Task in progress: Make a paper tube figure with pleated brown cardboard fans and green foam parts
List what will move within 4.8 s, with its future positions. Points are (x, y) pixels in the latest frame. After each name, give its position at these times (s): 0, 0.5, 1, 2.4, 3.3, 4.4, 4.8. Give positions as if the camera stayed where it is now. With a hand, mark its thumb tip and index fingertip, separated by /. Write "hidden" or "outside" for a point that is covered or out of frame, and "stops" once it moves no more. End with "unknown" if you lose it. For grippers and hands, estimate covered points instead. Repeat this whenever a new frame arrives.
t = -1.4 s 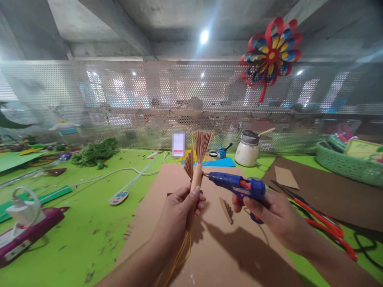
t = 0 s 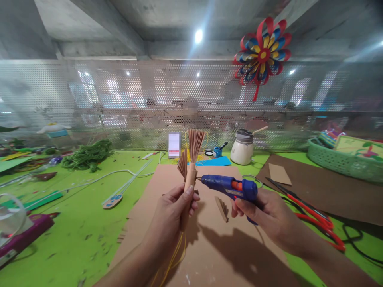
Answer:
right hand: (236, 200)/(237, 215) (238, 195)/(238, 213) (237, 200)/(238, 215) (238, 197)/(239, 216) (240, 198)/(241, 215) (243, 198)/(246, 216) (242, 198)/(245, 216)

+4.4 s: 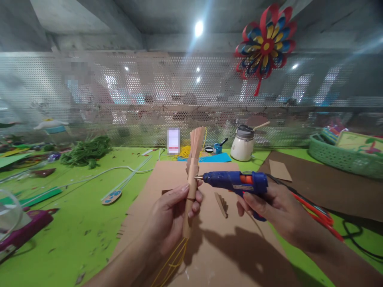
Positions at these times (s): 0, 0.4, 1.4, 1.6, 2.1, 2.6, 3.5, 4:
right hand: (243, 194)/(246, 212) (242, 195)/(245, 213) (241, 196)/(247, 213) (241, 198)/(246, 215) (238, 204)/(244, 217) (245, 198)/(247, 215) (243, 200)/(245, 214) (244, 202)/(248, 216)

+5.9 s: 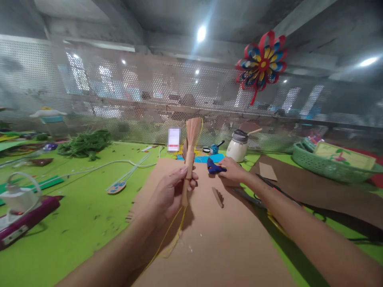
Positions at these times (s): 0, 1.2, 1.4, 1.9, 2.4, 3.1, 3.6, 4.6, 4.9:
tan paper tube figure with pleated tail and yellow string: (189, 164) (196, 170) (196, 172) (197, 170) (205, 174) (212, 180) (213, 181) (210, 183) (209, 182)
blue hot glue gun: (214, 167) (223, 168) stops
small pleated brown cardboard fan: (218, 197) (212, 170) (210, 172) (215, 172) (227, 181) (229, 170) (229, 169) (228, 173) (228, 174)
left hand: (189, 170)/(194, 172) (203, 180)/(202, 180) (207, 185)/(203, 182) (209, 185)/(206, 177) (213, 191)/(214, 185) (217, 192)/(220, 190) (221, 195)/(220, 196) (221, 191)/(218, 197) (218, 188)/(214, 198)
right hand: (215, 167)/(215, 163) (206, 179)/(211, 186) (204, 180)/(209, 188) (216, 186)/(212, 177) (228, 189)/(225, 185) (227, 175)/(224, 175) (225, 175)/(222, 175) (223, 176)/(223, 182) (223, 178)/(224, 185)

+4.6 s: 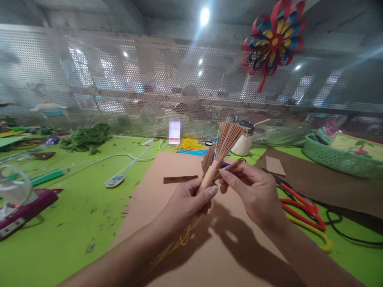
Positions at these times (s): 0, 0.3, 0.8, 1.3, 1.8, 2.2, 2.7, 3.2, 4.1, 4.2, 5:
small pleated brown cardboard fan: (229, 168) (229, 169) (229, 168) (228, 168) (227, 169) (226, 169) (218, 168) (203, 159) (207, 162) stops
left hand: (220, 188)/(218, 194) (217, 185)/(213, 196) (215, 183)/(216, 195) (216, 185)/(216, 196) (216, 189)/(214, 194) (215, 185)/(215, 197) (211, 183)/(214, 196) (202, 178)/(213, 190) (204, 182)/(217, 201) stops
right hand: (222, 172)/(223, 179) (222, 174)/(224, 182) (223, 175)/(223, 180) (221, 176)/(222, 180) (219, 177)/(220, 181) (219, 178)/(219, 181) (219, 178)/(219, 173) (219, 175)/(218, 181) (213, 179)/(214, 191) (213, 179)/(211, 188) (212, 179)/(212, 191)

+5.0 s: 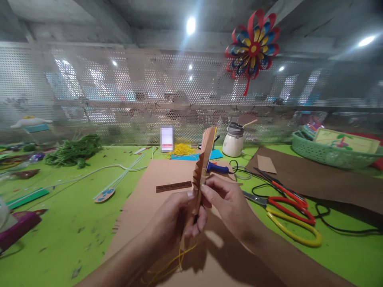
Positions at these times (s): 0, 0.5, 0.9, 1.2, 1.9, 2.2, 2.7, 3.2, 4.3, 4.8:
right hand: (201, 186)/(202, 198) (201, 184)/(201, 199) (205, 182)/(209, 206) (204, 181)/(211, 207) (204, 182)/(207, 203) (205, 183)/(209, 204) (205, 182)/(210, 205) (205, 181)/(211, 204) (202, 187)/(205, 202) (199, 189)/(197, 196)

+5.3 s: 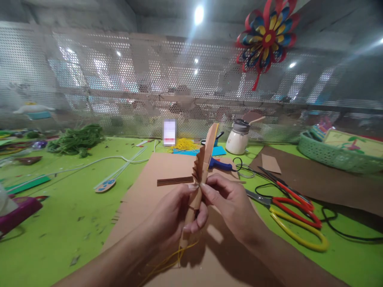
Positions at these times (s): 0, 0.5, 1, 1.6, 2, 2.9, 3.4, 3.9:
right hand: (202, 185)/(202, 193) (207, 179)/(213, 201) (208, 177)/(213, 201) (204, 185)/(206, 196) (205, 181)/(210, 200) (207, 175)/(209, 194) (205, 178)/(207, 194) (208, 175)/(206, 191)

